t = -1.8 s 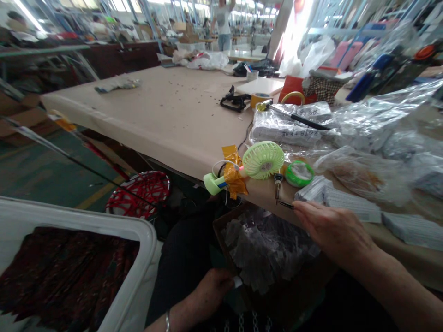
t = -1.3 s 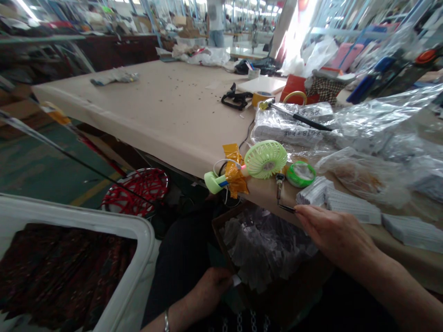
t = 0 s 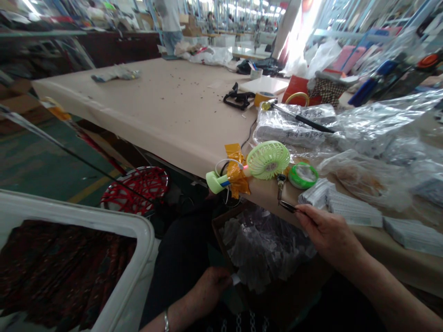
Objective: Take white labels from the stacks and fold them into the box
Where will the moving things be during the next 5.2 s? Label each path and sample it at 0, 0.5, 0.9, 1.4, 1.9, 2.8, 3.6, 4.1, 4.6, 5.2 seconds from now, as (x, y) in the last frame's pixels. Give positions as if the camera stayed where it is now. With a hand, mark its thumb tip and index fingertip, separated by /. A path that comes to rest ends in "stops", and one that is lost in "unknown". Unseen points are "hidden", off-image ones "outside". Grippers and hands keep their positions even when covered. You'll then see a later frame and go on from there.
thread snips with reddish handle: (289, 207) (288, 217) (292, 206) (283, 200) (282, 205) (284, 206) (285, 208) (281, 210) (280, 214) (280, 218)
right hand: (298, 216)/(293, 214) (297, 223)/(292, 223) (301, 210)/(300, 214) (294, 201)/(303, 209) (294, 201)/(300, 209) (300, 199)/(300, 212) (298, 200)/(301, 213) (297, 205)/(297, 216) unknown

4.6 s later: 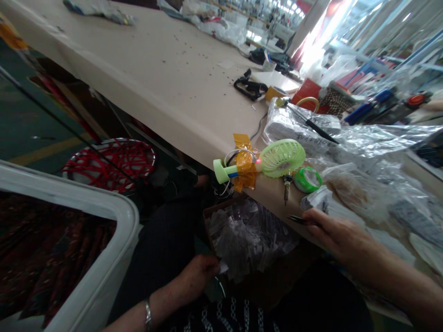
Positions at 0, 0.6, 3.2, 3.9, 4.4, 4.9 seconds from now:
bunch of white labels: (223, 267) (223, 266) (273, 270) (282, 286) (278, 292) (273, 292)
left hand: (222, 268)/(213, 280) (225, 267)/(215, 281) (287, 255)/(281, 260) (300, 270)/(298, 276) (294, 278)/(294, 284) (293, 281)/(290, 290)

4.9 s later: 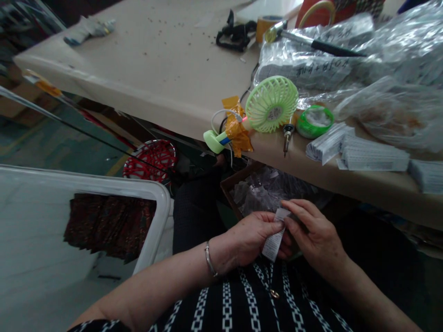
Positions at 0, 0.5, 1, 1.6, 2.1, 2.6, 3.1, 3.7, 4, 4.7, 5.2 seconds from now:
bunch of white labels: (276, 235) (275, 237) (281, 245) (273, 236) (278, 245) (272, 236) (268, 234) (264, 223) (262, 224) (267, 201) (275, 173)
left hand: (292, 225)/(293, 233) (294, 225)/(292, 235) (299, 237)/(296, 248) (292, 226)/(288, 240) (296, 235)/(295, 243) (291, 225)/(290, 234) (288, 222)/(287, 232) (282, 210)/(280, 221) (279, 212)/(281, 221) (280, 198)/(278, 213) (276, 177)/(283, 181)
right hand: (288, 220)/(281, 204) (287, 220)/(280, 203) (295, 243)/(279, 231) (282, 228)/(269, 208) (290, 236)/(275, 227) (281, 228)/(272, 204) (279, 223)/(274, 202) (272, 202)/(273, 207) (274, 212)/(270, 195) (274, 196)/(272, 197) (281, 173)/(282, 177)

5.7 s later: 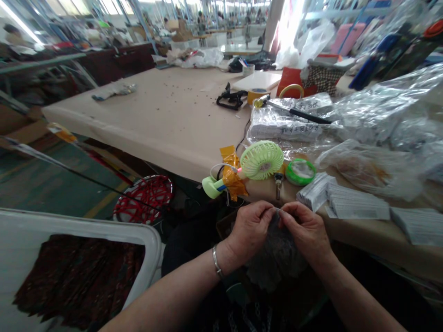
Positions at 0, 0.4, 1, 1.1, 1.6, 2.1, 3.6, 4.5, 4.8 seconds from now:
bunch of white labels: hidden hidden hidden hidden hidden (315, 205) (317, 252) (317, 254) (318, 259)
left hand: (273, 210)/(277, 218) (273, 209)/(277, 215) (273, 206)/(277, 213) (273, 211)/(277, 217) (254, 223)/(259, 225) (256, 236)/(261, 245) (324, 238)/(334, 243) (327, 241)/(331, 245) (324, 243)/(329, 248)
right hand: (281, 213)/(281, 217) (281, 210)/(280, 213) (281, 207)/(281, 211) (280, 215)/(280, 218) (305, 184)/(301, 172) (317, 220)/(312, 206) (360, 242)/(352, 238) (380, 259)/(395, 239) (425, 257)/(420, 239)

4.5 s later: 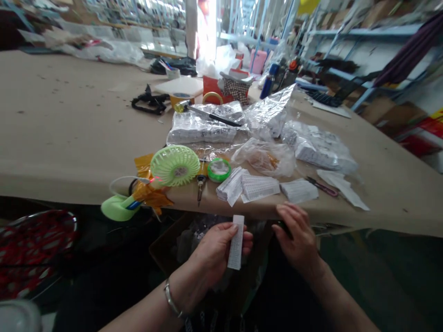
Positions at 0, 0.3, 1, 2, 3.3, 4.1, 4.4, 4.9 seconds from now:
bunch of white labels: (236, 242) (239, 245) (231, 247) (231, 273) (216, 268) (202, 236) (198, 220) (199, 217)
left hand: (242, 228)/(246, 229) (243, 230)/(246, 232) (240, 232)/(238, 235) (239, 251)/(246, 255) (226, 249)/(230, 258) (206, 237)/(212, 247) (194, 220)/(201, 223) (194, 214)/(202, 219)
right hand: (275, 227)/(277, 210) (301, 214)/(297, 203) (238, 259)/(228, 261) (240, 265)/(226, 246) (226, 252)/(221, 234) (204, 233)/(209, 236) (200, 219)/(203, 223) (202, 214)/(202, 217)

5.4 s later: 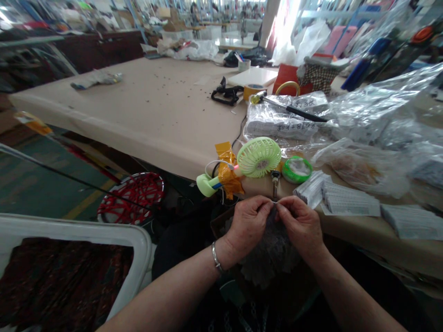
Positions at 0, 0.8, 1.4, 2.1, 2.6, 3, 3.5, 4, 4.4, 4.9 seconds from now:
bunch of white labels: hidden (310, 201) (306, 238) (313, 252) (320, 259) (313, 257) (308, 259) (306, 256) (306, 258) (308, 272)
left hand: (271, 204)/(276, 212) (263, 223)/(268, 226) (320, 229)/(318, 233) (321, 236)/(329, 240) (341, 250)/(338, 251) (324, 243)/(328, 248) (318, 243)/(323, 248) (317, 242)/(313, 243) (320, 239)/(317, 246) (324, 255)/(330, 266)
right hand: (278, 206)/(277, 209) (313, 214)/(309, 202) (322, 251)/(314, 243) (352, 241)/(345, 237) (324, 268)/(314, 268) (383, 249)/(407, 230) (429, 256)/(420, 245) (313, 269)/(300, 265) (312, 272)/(299, 267) (320, 262)/(311, 237)

